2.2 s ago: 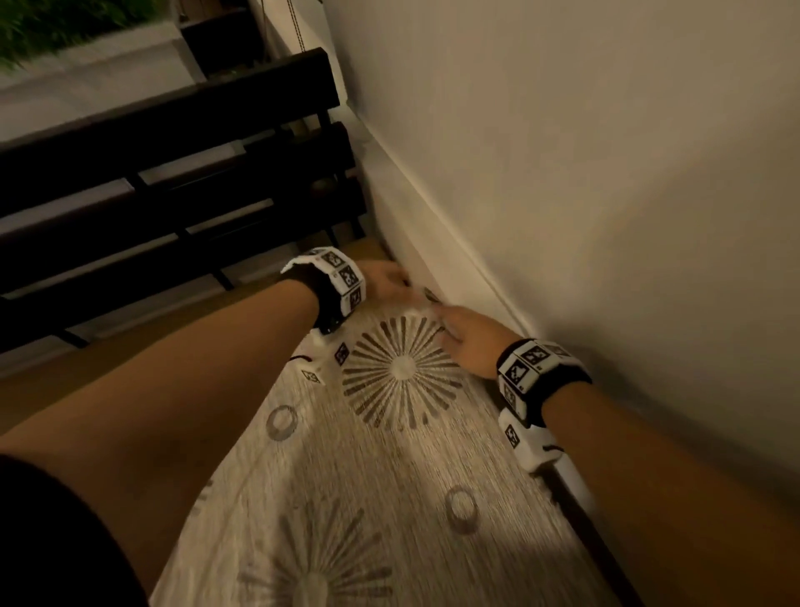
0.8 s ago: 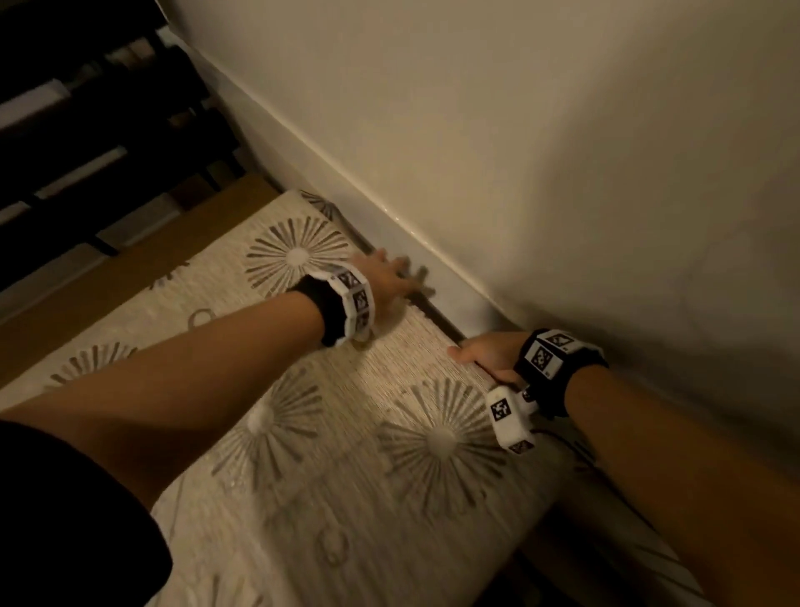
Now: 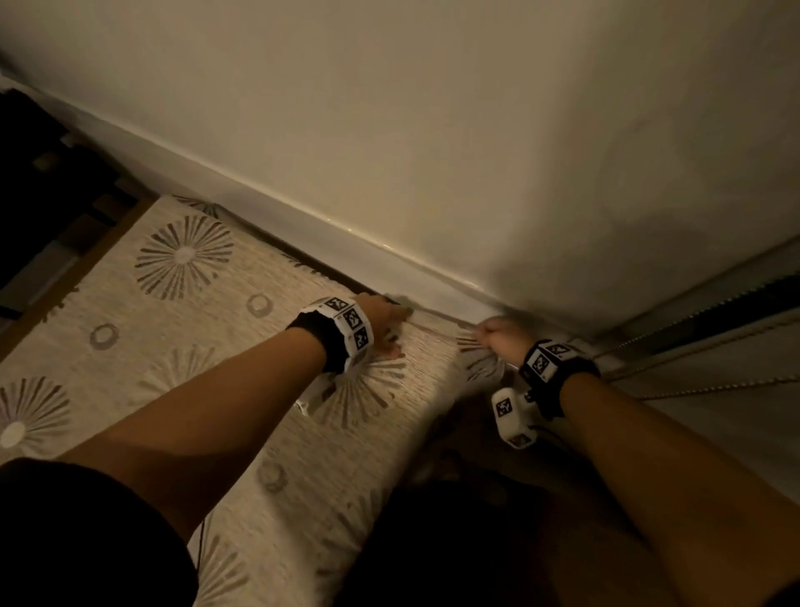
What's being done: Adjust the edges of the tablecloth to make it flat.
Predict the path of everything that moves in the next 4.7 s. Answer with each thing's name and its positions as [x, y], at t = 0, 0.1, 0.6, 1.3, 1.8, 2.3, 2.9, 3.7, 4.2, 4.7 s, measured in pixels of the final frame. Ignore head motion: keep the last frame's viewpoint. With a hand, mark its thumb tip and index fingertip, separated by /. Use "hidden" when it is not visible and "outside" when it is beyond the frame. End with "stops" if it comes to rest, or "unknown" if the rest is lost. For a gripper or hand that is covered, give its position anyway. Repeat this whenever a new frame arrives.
beige tablecloth with sunburst pattern: [212, 344] [208, 344] [152, 421] outside outside outside outside outside outside outside
left hand: [401, 353]/[408, 313] [405, 355]/[406, 320] [389, 347]/[367, 293] [158, 598]/[118, 573] outside outside outside outside outside outside
right hand: [472, 337]/[470, 344] [474, 335]/[472, 335] [406, 324]/[423, 335] [151, 565]/[132, 531] [138, 599]/[128, 548] outside outside outside outside outside

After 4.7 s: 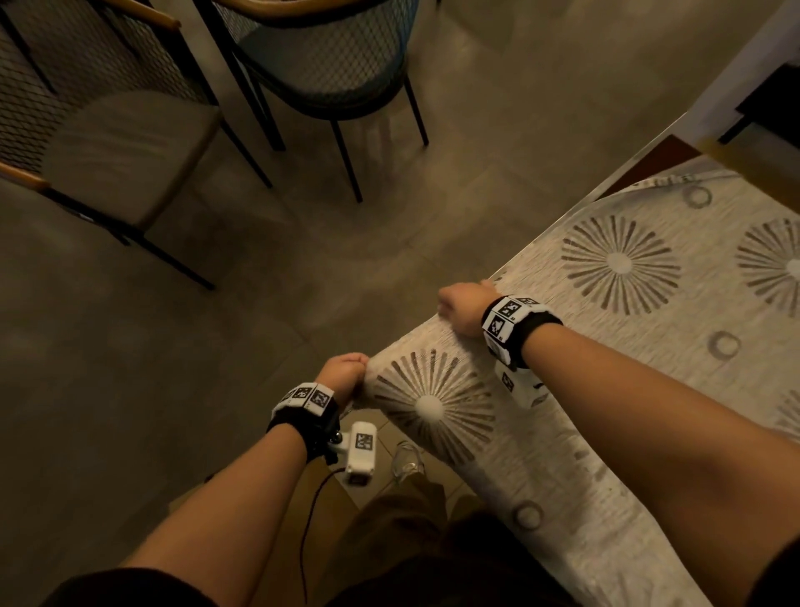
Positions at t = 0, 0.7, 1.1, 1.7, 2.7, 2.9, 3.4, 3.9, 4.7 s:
beige tablecloth with sunburst pattern: [638, 357] [677, 413] [661, 336] [654, 302] [622, 331] [656, 343] outside outside outside
left hand: [358, 381]/[374, 379] [502, 281]/[504, 265] [623, 211]/[608, 185] [604, 189]/[600, 188] [599, 220]/[564, 226] [616, 219]/[616, 180] [565, 315]/[580, 268] [654, 561]/[666, 504] outside/[759, 560]
right hand: [443, 306]/[443, 307] [620, 248]/[608, 239] [761, 189]/[744, 161] [723, 119]/[718, 124] [653, 137]/[653, 126] [650, 160]/[654, 141] [673, 370]/[680, 338] [700, 591]/[718, 538] outside/[787, 583]

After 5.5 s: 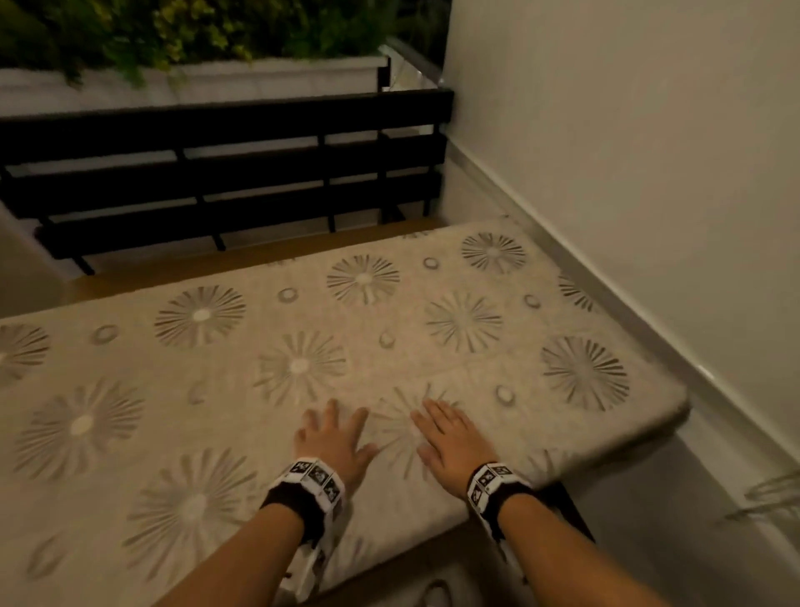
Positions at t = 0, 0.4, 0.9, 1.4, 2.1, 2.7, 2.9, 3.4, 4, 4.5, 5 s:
beige tablecloth with sunburst pattern: [300, 382] [356, 359] [380, 357] [360, 341] [471, 299] [459, 304] [400, 286] [302, 393] [294, 414] [263, 417] [71, 459]
left hand: [375, 440]/[361, 405] [466, 415]/[453, 374] [489, 429]/[480, 387] [481, 374]/[463, 348] [500, 236]/[478, 215] [497, 237]/[484, 206] [475, 247]/[456, 232] [363, 425]/[341, 396] [202, 599]/[169, 567] outside/[110, 602] outside
right hand: [415, 441]/[410, 410] [545, 368]/[542, 347] [633, 361]/[642, 364] [620, 355]/[631, 356] [506, 210]/[499, 209] [507, 219]/[503, 210] [495, 242]/[488, 240] [367, 401]/[357, 378] [402, 500]/[391, 454] [319, 561]/[300, 530] outside

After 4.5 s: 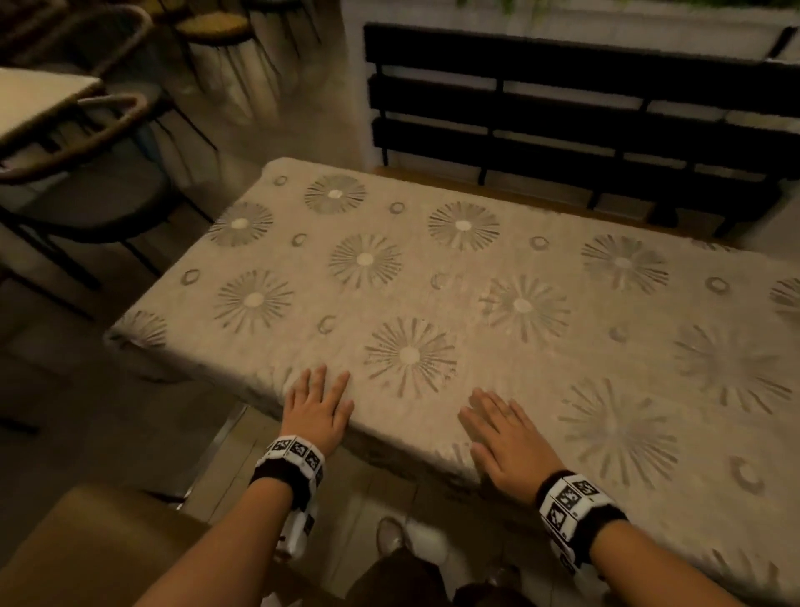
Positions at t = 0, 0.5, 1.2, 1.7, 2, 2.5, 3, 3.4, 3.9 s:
beige tablecloth with sunburst pattern: [488, 325] [366, 275] [330, 266] [370, 258] [341, 257] [300, 226] [296, 231] [304, 232] [306, 235]
left hand: [353, 400]/[349, 372] [280, 356]/[286, 337] [123, 306]/[138, 339] [220, 286]/[209, 260] [239, 203]/[235, 192] [277, 155]/[272, 158] [275, 163]/[274, 174] [280, 172]/[283, 172] [276, 173]/[272, 195]
right hand: [478, 454]/[471, 423] [295, 359]/[281, 346] [260, 346]/[249, 340] [311, 309]/[303, 310] [352, 226]/[348, 229] [293, 155]/[294, 153] [280, 164]/[281, 161] [283, 164]/[283, 167] [300, 162]/[321, 169]

